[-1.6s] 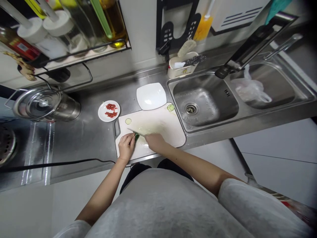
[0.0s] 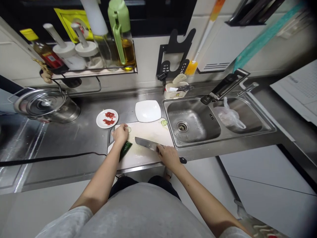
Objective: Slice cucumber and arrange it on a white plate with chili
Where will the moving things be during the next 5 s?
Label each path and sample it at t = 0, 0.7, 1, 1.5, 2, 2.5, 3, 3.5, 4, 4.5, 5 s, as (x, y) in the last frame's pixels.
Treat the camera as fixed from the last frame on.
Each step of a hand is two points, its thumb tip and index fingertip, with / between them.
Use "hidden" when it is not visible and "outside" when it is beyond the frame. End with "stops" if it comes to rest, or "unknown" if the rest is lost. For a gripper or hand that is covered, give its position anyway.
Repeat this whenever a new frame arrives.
kitchen knife: (151, 145) (144, 142) (138, 146) (137, 147) (135, 145) (133, 144) (133, 143) (133, 143) (132, 143) (133, 143) (147, 144)
left hand: (126, 128)/(127, 127) (125, 142)/(126, 141) (127, 147)/(128, 143) (127, 147)/(129, 144) (127, 147)/(129, 144) (127, 147)/(129, 144) (127, 147)/(129, 144) (127, 147)/(129, 144) (127, 147)/(129, 143) (127, 147)/(129, 143) (136, 147)/(137, 140)
right hand: (159, 152)/(159, 148) (150, 149)/(151, 149) (145, 152)/(146, 153) (146, 154)/(145, 154) (147, 154)/(144, 154) (145, 152)/(142, 153) (143, 151)/(141, 153) (143, 151)/(141, 152) (141, 149)/(139, 150) (141, 149)/(141, 149) (151, 149)/(150, 142)

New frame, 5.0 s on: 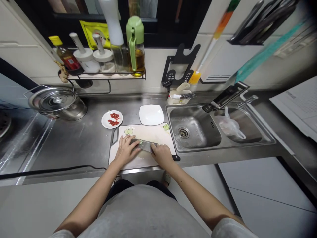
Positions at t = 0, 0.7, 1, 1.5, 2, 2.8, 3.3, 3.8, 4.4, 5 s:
kitchen knife: (150, 147) (155, 145) (155, 145) (152, 144) (139, 149) (138, 148) (138, 147) (136, 146) stops
dark green cucumber piece: (130, 148) (129, 150) (129, 150) (129, 150) (130, 147) (131, 146) (131, 145) (132, 144) (132, 142) (133, 140)
cucumber slice: (140, 141) (134, 132) stops
left hand: (139, 149)/(140, 142) (133, 131)/(133, 132) (131, 129)/(132, 130) (126, 138)/(127, 136) (129, 149)/(131, 144) stops
right hand: (153, 151)/(152, 145) (161, 152)/(162, 149) (162, 151)/(163, 150) (157, 151)/(157, 150) (145, 155)/(146, 155) (146, 156)/(146, 156) (148, 157)/(145, 157) (145, 155)/(143, 156) stops

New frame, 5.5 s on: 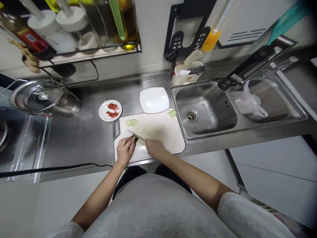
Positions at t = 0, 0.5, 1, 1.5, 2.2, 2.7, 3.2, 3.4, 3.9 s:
kitchen knife: (139, 137) (147, 137) (156, 140) (160, 139) (166, 137) (156, 137) (144, 142) stops
dark green cucumber piece: (135, 139) (129, 151) (119, 171) (93, 221) (93, 221) (99, 192) (112, 169) (117, 163) (130, 150)
cucumber slice: hidden hidden (146, 136) (142, 129) (137, 123) stops
left hand: (133, 142)/(135, 137) (133, 142)/(134, 138) (144, 144)/(144, 135) (143, 137)/(144, 136) (135, 121)/(137, 120) (132, 138)/(133, 136) (133, 141)/(135, 137) stops
right hand: (149, 145)/(147, 145) (154, 144)/(156, 142) (161, 146)/(161, 138) (169, 147)/(169, 140) (174, 146)/(175, 139) (163, 145)/(163, 143) (153, 149)/(153, 147) (153, 150)/(153, 149) (155, 152)/(153, 151)

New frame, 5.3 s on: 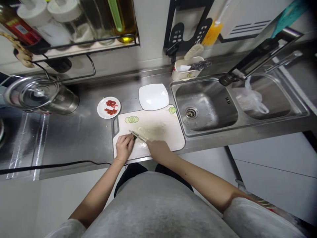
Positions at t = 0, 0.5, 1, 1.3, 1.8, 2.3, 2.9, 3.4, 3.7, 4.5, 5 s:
kitchen knife: (140, 137) (140, 136) (138, 135) (138, 135) (140, 136) (153, 138) (159, 138) (167, 133) (168, 134) (149, 136) (143, 141)
left hand: (133, 138)/(135, 136) (133, 138)/(134, 136) (133, 138)/(134, 136) (133, 138)/(135, 136) (133, 139)/(135, 135) (145, 139)/(147, 134) (146, 138)/(148, 139) (139, 119)/(140, 118) (138, 118)/(139, 117) (132, 140)/(135, 135) (133, 139)/(135, 135)
right hand: (152, 147)/(149, 147) (151, 145)/(148, 146) (148, 144)/(147, 145) (148, 144)/(146, 144) (149, 143)/(148, 142) (161, 143)/(159, 139) (166, 142)/(165, 139) (177, 140)/(175, 136) (177, 140)/(176, 137) (157, 144)/(159, 143) (151, 147)/(152, 147)

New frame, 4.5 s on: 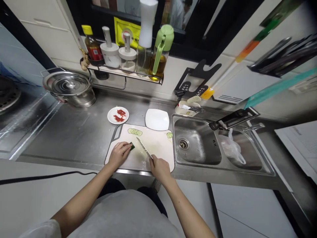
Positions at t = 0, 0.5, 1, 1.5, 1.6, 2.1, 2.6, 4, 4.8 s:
kitchen knife: (146, 149) (139, 152) (137, 150) (137, 148) (137, 149) (136, 147) (137, 147) (138, 147) (151, 151)
left hand: (130, 148)/(133, 145) (130, 148)/(133, 145) (130, 148)/(132, 146) (130, 149)/(132, 147) (130, 149)/(132, 147) (130, 148)/(133, 146) (130, 148)/(132, 146) (132, 147)/(133, 138) (138, 148)/(139, 147)
right hand: (151, 159)/(152, 159) (145, 160)/(145, 161) (146, 164)/(143, 162) (144, 161)/(142, 160) (144, 161)/(142, 160) (143, 159)/(140, 160) (144, 160)/(141, 159) (145, 157)/(145, 156) (157, 161)/(158, 158)

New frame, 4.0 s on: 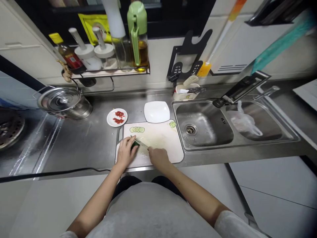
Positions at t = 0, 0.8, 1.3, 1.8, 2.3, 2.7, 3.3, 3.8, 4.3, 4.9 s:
kitchen knife: (143, 144) (156, 146) (167, 145) (167, 144) (161, 141) (150, 143) (144, 149) (143, 149) (142, 147) (141, 145)
cucumber slice: hidden (141, 143) (144, 132) stops
left hand: (136, 146)/(136, 136) (142, 145)/(143, 145) (143, 130)/(144, 131) (143, 128)/(143, 128) (135, 136)/(137, 134) (135, 147)/(136, 143) (135, 148)/(137, 143) stops
right hand: (152, 152)/(151, 152) (164, 154)/(165, 151) (173, 154)/(174, 153) (172, 153)/(174, 152) (166, 149)/(166, 147) (156, 151)/(157, 151) (151, 156)/(153, 157) (152, 158)/(152, 159) (152, 158)/(150, 158) (150, 156)/(148, 157)

